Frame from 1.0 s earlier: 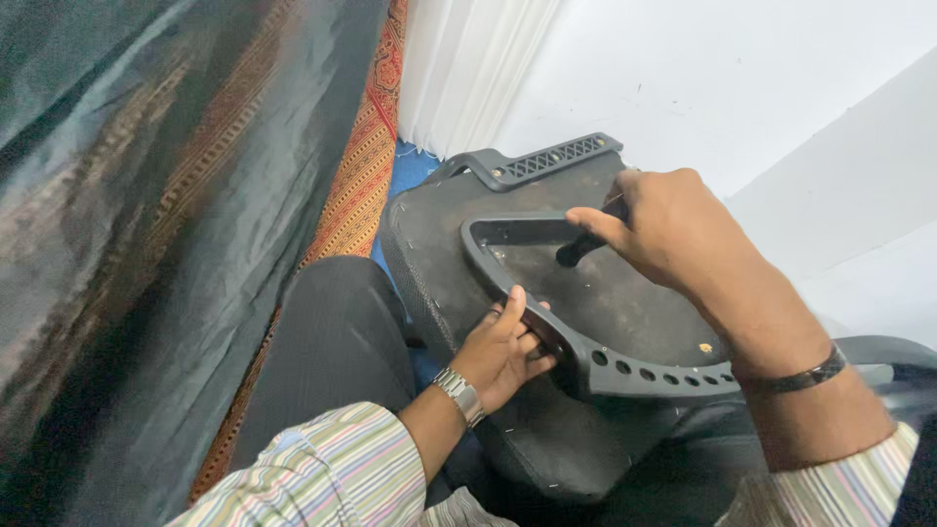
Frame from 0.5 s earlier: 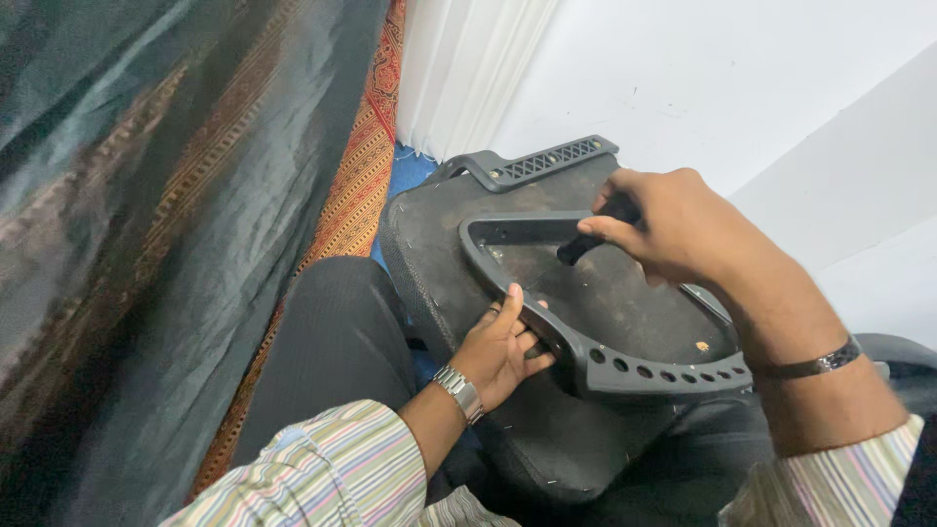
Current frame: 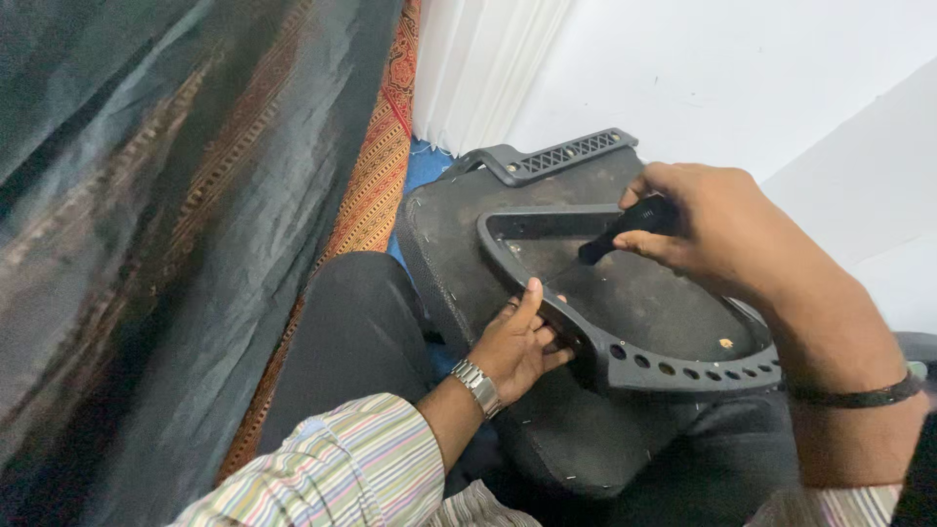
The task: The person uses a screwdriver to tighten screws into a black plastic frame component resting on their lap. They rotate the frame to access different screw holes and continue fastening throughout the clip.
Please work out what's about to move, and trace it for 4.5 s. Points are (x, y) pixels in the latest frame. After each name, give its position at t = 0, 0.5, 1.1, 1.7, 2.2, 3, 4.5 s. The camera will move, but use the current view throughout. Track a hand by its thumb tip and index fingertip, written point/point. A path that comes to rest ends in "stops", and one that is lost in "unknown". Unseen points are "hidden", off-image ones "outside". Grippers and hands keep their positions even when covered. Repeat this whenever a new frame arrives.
right hand: (621, 245)/(641, 210) (630, 240)/(634, 211) (614, 229)/(664, 226) (605, 243)/(645, 223) (607, 232)/(613, 193) (595, 227)/(593, 182) (594, 212)/(638, 190)

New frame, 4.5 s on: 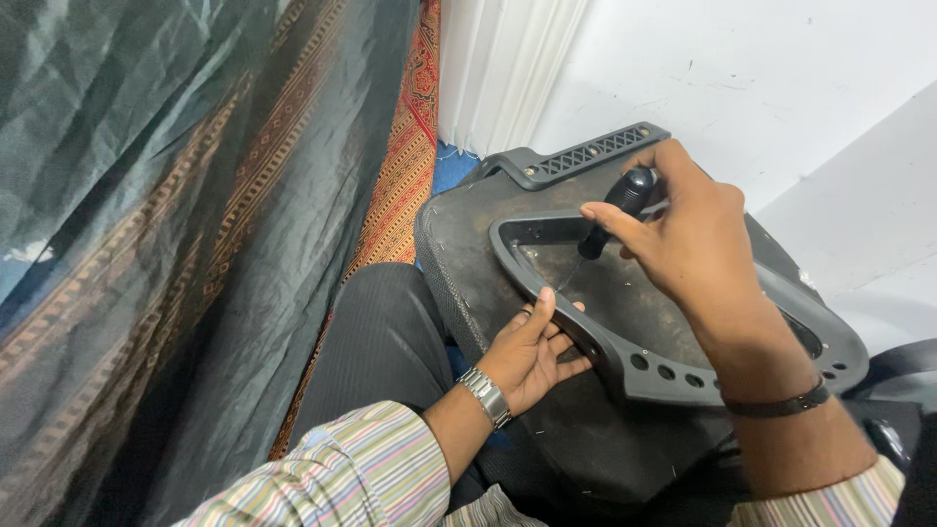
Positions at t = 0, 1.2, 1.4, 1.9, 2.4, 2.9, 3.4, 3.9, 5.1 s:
black-handled screwdriver: (600, 234) (583, 225) (571, 217) (758, 213) (625, 341) (681, 288) (764, 354) (640, 315) (589, 312)
black plastic armrest frame: (621, 357) (617, 354) (622, 364) (614, 354) (637, 376) (652, 382) (651, 379) (656, 379) (641, 365)
small metal screw: hidden hidden hidden (626, 285) (626, 285) (626, 285) (628, 282) (561, 277) hidden
left hand: (544, 289)/(571, 307) (539, 289)/(562, 305) (550, 293)/(573, 306) (541, 290)/(557, 301) (530, 287)/(567, 308) (509, 273)/(535, 281) (510, 273)/(531, 280) (511, 274)/(542, 281) (514, 272)/(541, 273)
right hand: (589, 210)/(633, 184) (569, 225)/(593, 160) (542, 225)/(576, 172) (747, 172)/(752, 135) (610, 385)/(610, 344) (651, 285)/(646, 281) (628, 284)/(636, 278) (570, 277)/(568, 277) (533, 272)/(539, 277)

